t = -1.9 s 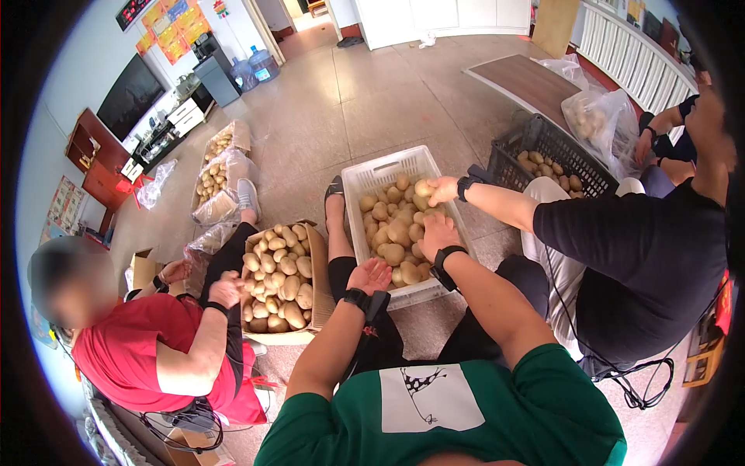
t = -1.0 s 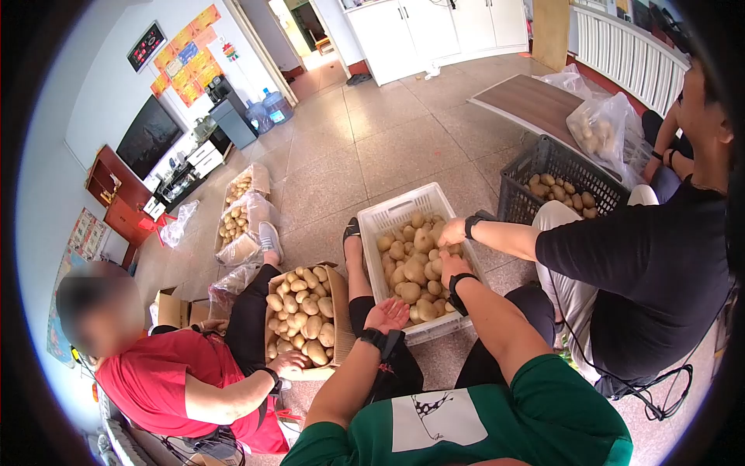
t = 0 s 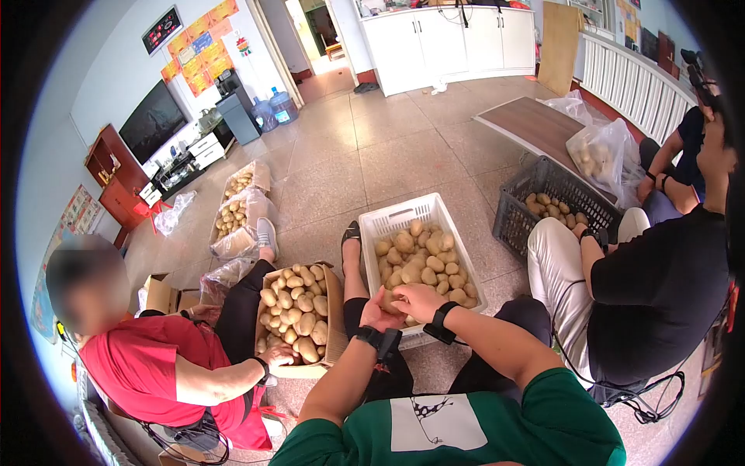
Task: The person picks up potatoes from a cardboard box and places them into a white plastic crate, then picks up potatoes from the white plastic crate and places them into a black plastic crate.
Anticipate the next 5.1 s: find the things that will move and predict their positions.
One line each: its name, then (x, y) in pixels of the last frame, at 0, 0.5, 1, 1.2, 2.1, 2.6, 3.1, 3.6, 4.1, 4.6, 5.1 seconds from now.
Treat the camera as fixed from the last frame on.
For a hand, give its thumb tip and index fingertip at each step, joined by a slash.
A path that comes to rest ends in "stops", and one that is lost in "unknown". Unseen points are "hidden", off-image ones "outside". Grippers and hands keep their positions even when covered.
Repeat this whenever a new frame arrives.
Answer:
potato: (391, 302) (332, 322) (304, 340) (297, 342) hidden hidden hidden hidden hidden hidden hidden
small potato: hidden hidden hidden hidden hidden hidden (403, 296) (393, 319) (343, 332) (301, 346) hidden
left hand: (382, 288)/(398, 288) (324, 309)/(336, 313) (301, 334)/(303, 334) (290, 337)/(294, 338) (378, 306)/(385, 308) (377, 308)/(383, 308) (383, 310)/(389, 309) (390, 304)/(397, 307) (338, 322)/(337, 324) (298, 342)/(302, 341) (297, 343)/(300, 338)
right hand: (398, 304)/(400, 293) (406, 299)/(408, 289) (412, 305)/(414, 292) (415, 305)/(416, 294) (417, 303)/(424, 292) (414, 321)/(421, 305) (405, 308)/(414, 292) (398, 303)/(401, 300) (400, 306)/(402, 299) (403, 306)/(404, 300) (407, 306)/(409, 300)

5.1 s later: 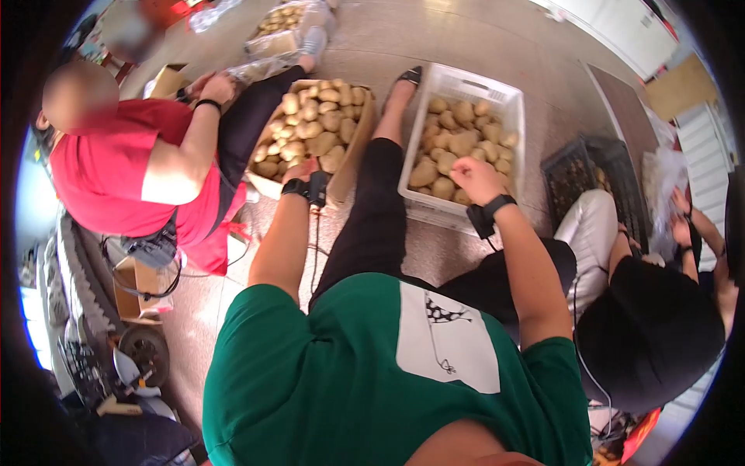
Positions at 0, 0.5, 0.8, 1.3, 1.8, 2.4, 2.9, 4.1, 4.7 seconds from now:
small potato: hidden hidden hidden hidden (456, 169) (367, 172) (318, 163) hidden hidden
left hand: (302, 161)/(309, 158) (387, 147)/(395, 150) (417, 159)/(420, 161) (412, 162)/(417, 165) (429, 167)/(433, 173) (368, 155)/(369, 161) (312, 154)/(313, 157) (371, 147)/(377, 148) (405, 163)/(412, 167)
right hand: (455, 174)/(459, 170) (466, 172)/(472, 164) (485, 176)/(494, 167) (486, 184)/(492, 173) (453, 177)/(459, 164) (454, 174)/(457, 167) (454, 177)/(457, 171) (468, 180)/(473, 170) (493, 179)/(498, 167)

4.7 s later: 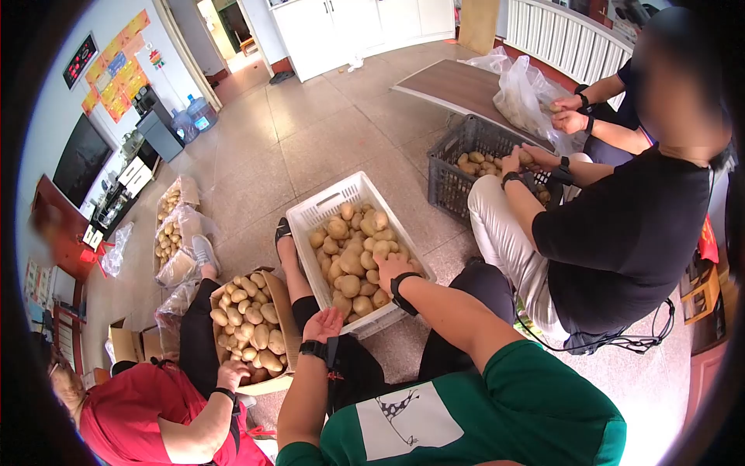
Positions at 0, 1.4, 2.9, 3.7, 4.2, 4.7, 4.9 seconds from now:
left hand: (320, 312)/(327, 310) (328, 304)/(335, 303) (281, 325)/(287, 322) (323, 308)/(330, 304) (326, 311)/(332, 307) (343, 303)/(356, 299) (340, 299)/(354, 294)
right hand: (383, 274)/(380, 259) (339, 301)/(340, 296) (356, 288)/(355, 277) (393, 275)/(394, 264) (381, 282)/(381, 278) (352, 292)/(346, 287) (348, 297)/(342, 295)

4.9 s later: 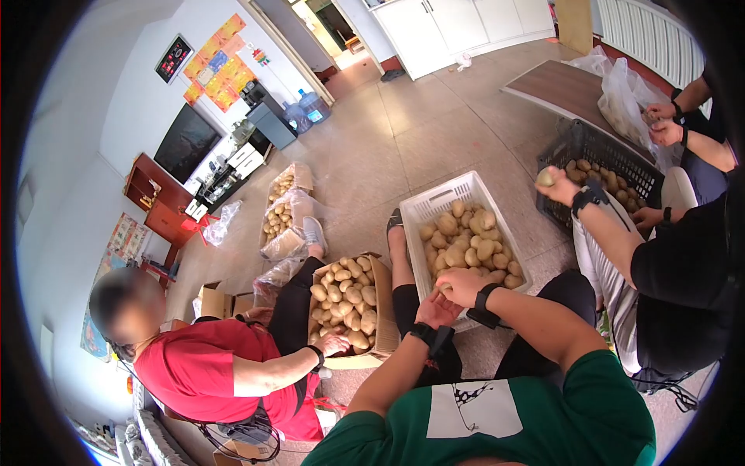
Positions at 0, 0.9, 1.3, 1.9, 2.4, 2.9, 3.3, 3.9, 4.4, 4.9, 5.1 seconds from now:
potato: (446, 290) (382, 320) (357, 336) hidden hidden hidden hidden hidden hidden hidden hidden
potato: hidden hidden hidden hidden hidden hidden hidden hidden (447, 292) (422, 302) (401, 310)
left hand: (439, 289)/(453, 286) (376, 309)/(382, 311) (349, 330)/(357, 330) (344, 334)/(350, 330) (343, 333)/(347, 329) (361, 315)/(366, 310) (413, 295)/(419, 295) (422, 298)/(429, 298) (434, 294)/(447, 292) (408, 288)/(427, 295) (387, 297)/(405, 304)
right hand: (447, 287)/(442, 285) (442, 292)/(441, 288) (442, 292)/(441, 286) (445, 292)/(444, 288) (446, 292)/(446, 288) (454, 286)/(453, 278) (486, 268)/(488, 255) (483, 276)/(487, 266) (443, 293)/(447, 281) (444, 293)/(448, 288) (445, 293)/(448, 287)

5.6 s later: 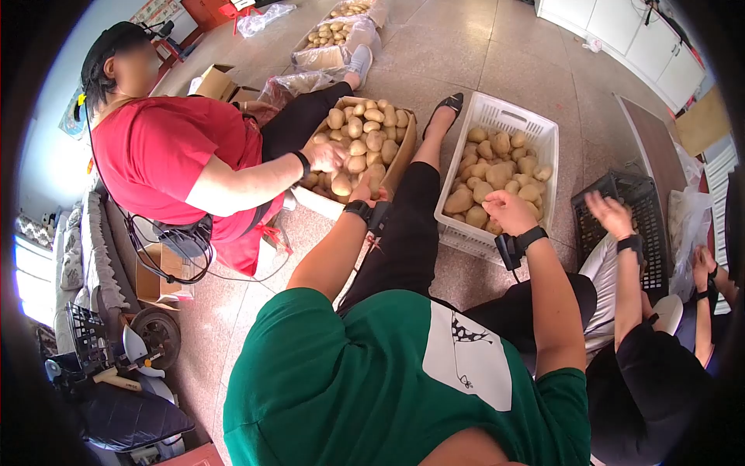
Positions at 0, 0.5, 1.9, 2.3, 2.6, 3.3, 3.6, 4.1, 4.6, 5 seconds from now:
small potato: hidden hidden hidden hidden hidden hidden (499, 198) (456, 200) (404, 193) hidden
left hand: (367, 169)/(377, 181) (347, 171)/(357, 179) (341, 172)/(351, 175) (347, 170)/(354, 170) (400, 163)/(407, 168) (463, 192)/(467, 199) (467, 195)/(474, 203) (457, 182)/(461, 190) (405, 178)/(406, 185) (367, 179)/(373, 187)
right hand: (486, 205)/(490, 202) (486, 205)/(491, 200) (486, 211)/(491, 205) (487, 209)/(492, 205) (503, 203)/(509, 196) (513, 211)/(517, 203) (494, 203)/(500, 193) (497, 196)/(500, 192) (493, 199)/(495, 195) (491, 201)/(495, 198)

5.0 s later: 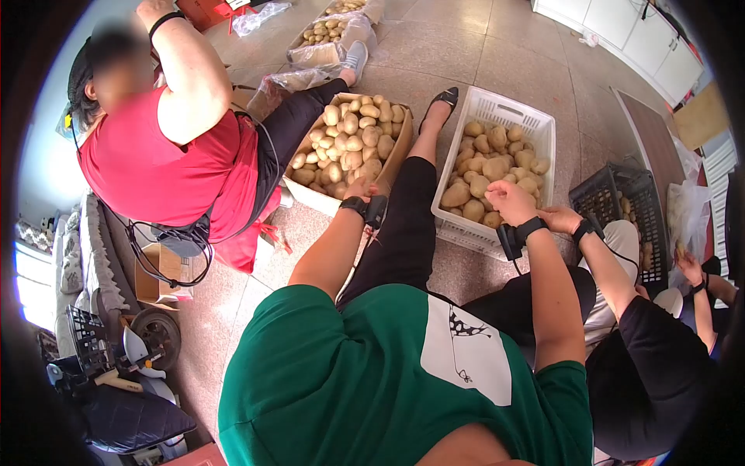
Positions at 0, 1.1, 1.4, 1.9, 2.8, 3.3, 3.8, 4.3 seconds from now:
large potato: hidden hidden hidden hidden hidden (488, 191) (470, 196) (393, 172)
left hand: (363, 175)/(370, 182) (356, 176)/(360, 175) (396, 170)/(402, 170) (447, 185)/(452, 188) (445, 186)/(451, 189) (471, 195)/(479, 201) (463, 174)/(477, 181) (387, 152)/(404, 165)
right hand: (488, 195)/(491, 192) (489, 200)/(493, 195) (493, 200)/(499, 193) (511, 204)/(520, 194) (513, 212)/(524, 203) (481, 202)/(498, 191) (477, 200)/(485, 186) (480, 198)/(485, 197)

